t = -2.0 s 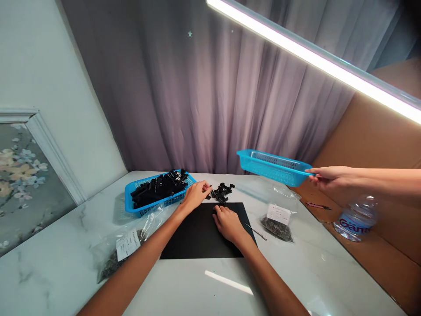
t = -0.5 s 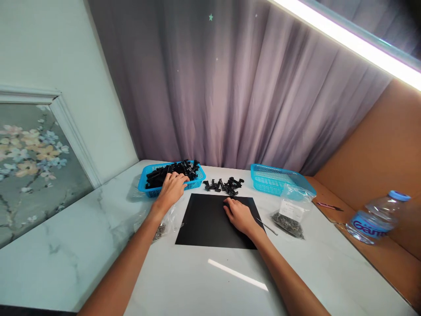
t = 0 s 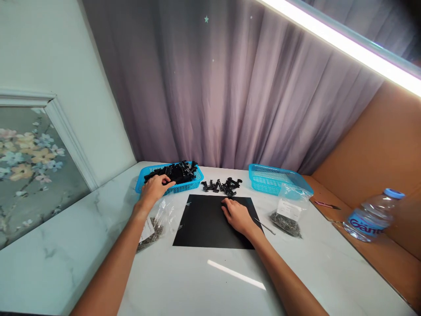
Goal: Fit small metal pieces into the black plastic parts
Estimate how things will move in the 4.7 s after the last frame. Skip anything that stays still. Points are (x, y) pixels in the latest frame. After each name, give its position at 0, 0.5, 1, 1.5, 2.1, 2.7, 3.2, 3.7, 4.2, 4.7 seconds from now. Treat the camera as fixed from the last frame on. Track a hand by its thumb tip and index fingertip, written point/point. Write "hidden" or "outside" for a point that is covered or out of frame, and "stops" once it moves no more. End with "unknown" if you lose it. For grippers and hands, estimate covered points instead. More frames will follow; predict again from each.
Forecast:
left hand: (174, 182)/(170, 183) (172, 181)/(169, 185) (172, 179)/(167, 176) (175, 178)/(169, 180) (173, 170)/(171, 172) (216, 187)/(214, 184) (205, 178)/(203, 176) (190, 172)/(187, 167) (192, 173)/(189, 169) (196, 172)/(194, 167)

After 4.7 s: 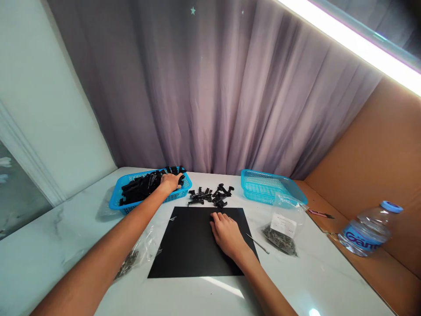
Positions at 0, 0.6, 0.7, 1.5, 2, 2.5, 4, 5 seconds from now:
clear labeled plastic bag of small metal pieces: (133, 256) (133, 256) (133, 256) (133, 256) (133, 256) (133, 256) (135, 245) (130, 254)
left hand: (185, 180)/(183, 175) (172, 182)/(172, 174) (171, 180)/(170, 173) (213, 191)/(217, 182) (214, 197)/(216, 186) (196, 201)/(196, 192) (162, 210)/(166, 222) (157, 218)/(153, 225)
right hand: (213, 222)/(211, 220) (213, 222)/(211, 220) (213, 222)/(211, 220) (212, 219)/(210, 218) (212, 220)/(210, 219) (218, 201)/(217, 205) (182, 242)/(184, 237) (173, 242)/(178, 237)

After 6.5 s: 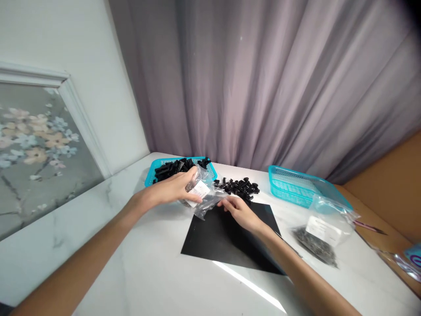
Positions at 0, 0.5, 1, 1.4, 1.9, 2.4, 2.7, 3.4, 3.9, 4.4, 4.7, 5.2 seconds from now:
clear labeled plastic bag of small metal pieces: (203, 192) (215, 196) (216, 197) (219, 195) (226, 201) (225, 195) (224, 195) (219, 193) (219, 194) (218, 194) (218, 194) (214, 193)
left hand: (201, 202)/(190, 186) (212, 205)/(203, 189) (216, 208)/(210, 190) (219, 202)/(208, 191) (221, 211)/(216, 199) (226, 205)/(217, 190) (223, 192)/(216, 178) (227, 198)/(219, 183) (224, 196)/(219, 183) (224, 197)/(218, 184) (225, 200)/(217, 183) (220, 196)/(213, 184)
right hand: (222, 200)/(220, 209) (227, 213)/(224, 201) (226, 211)/(231, 212) (229, 207)/(231, 211) (229, 210)/(228, 206) (224, 203)/(226, 206) (227, 199)/(230, 205) (224, 198)/(227, 205) (224, 198)/(220, 196) (221, 203)/(223, 204) (221, 204)/(223, 205) (226, 202)/(225, 199)

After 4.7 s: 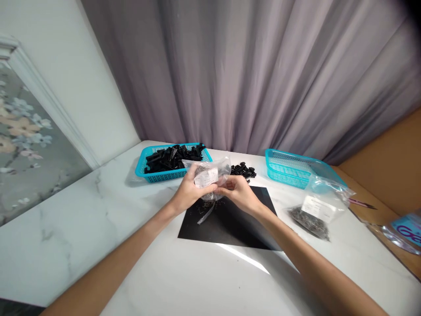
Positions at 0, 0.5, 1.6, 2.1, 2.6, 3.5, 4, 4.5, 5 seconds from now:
clear labeled plastic bag of small metal pieces: (210, 179) (206, 178) (199, 174) stops
left hand: (218, 185)/(209, 168) (212, 181)/(205, 169) (210, 174)/(199, 164) (211, 175)/(199, 165) (211, 176)/(199, 166) (210, 174)/(198, 164) (210, 175)/(199, 165) (209, 174)/(197, 164) (208, 173)/(201, 166)
right hand: (213, 189)/(216, 190) (219, 186)/(218, 184) (217, 190)/(219, 194) (207, 203)/(210, 199) (211, 200)/(213, 202) (215, 201)/(216, 201) (209, 201)/(210, 199) (216, 199)/(216, 198) (211, 193)/(210, 193)

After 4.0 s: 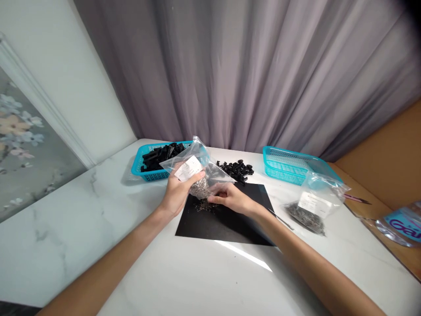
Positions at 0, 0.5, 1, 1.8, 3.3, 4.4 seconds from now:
clear labeled plastic bag of small metal pieces: (194, 172) (193, 172) (193, 172) (190, 171) (205, 164) (189, 172)
left hand: (206, 173)/(196, 163) (205, 172)/(193, 162) (204, 171)/(197, 164) (202, 169)/(195, 163) (214, 165)/(205, 154) (198, 167)/(195, 166)
right hand: (206, 200)/(207, 197) (213, 197)/(213, 196) (208, 191)/(207, 191) (209, 197)/(212, 201) (205, 198)/(208, 198) (216, 181)/(212, 180)

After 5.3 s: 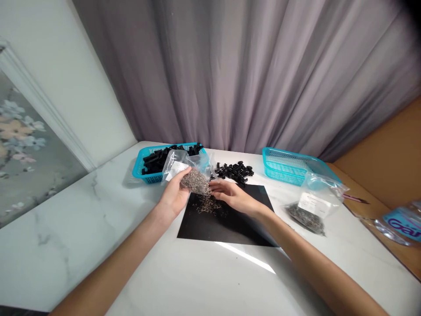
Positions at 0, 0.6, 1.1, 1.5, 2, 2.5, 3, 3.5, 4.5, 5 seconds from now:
left hand: (191, 168)/(191, 166) (193, 168)/(192, 166) (192, 168)/(193, 165) (191, 169)/(193, 166) (188, 168)/(193, 168) (188, 169)/(199, 175) (195, 172)/(199, 169) stops
right hand: (212, 195)/(208, 188) (207, 199)/(207, 195) (213, 196)/(213, 189) (204, 184)/(205, 182) (198, 164)/(203, 174) (201, 158)/(207, 166) (199, 160)/(204, 162) (207, 164)/(202, 160) (210, 176)/(215, 179) (211, 175)/(218, 174)

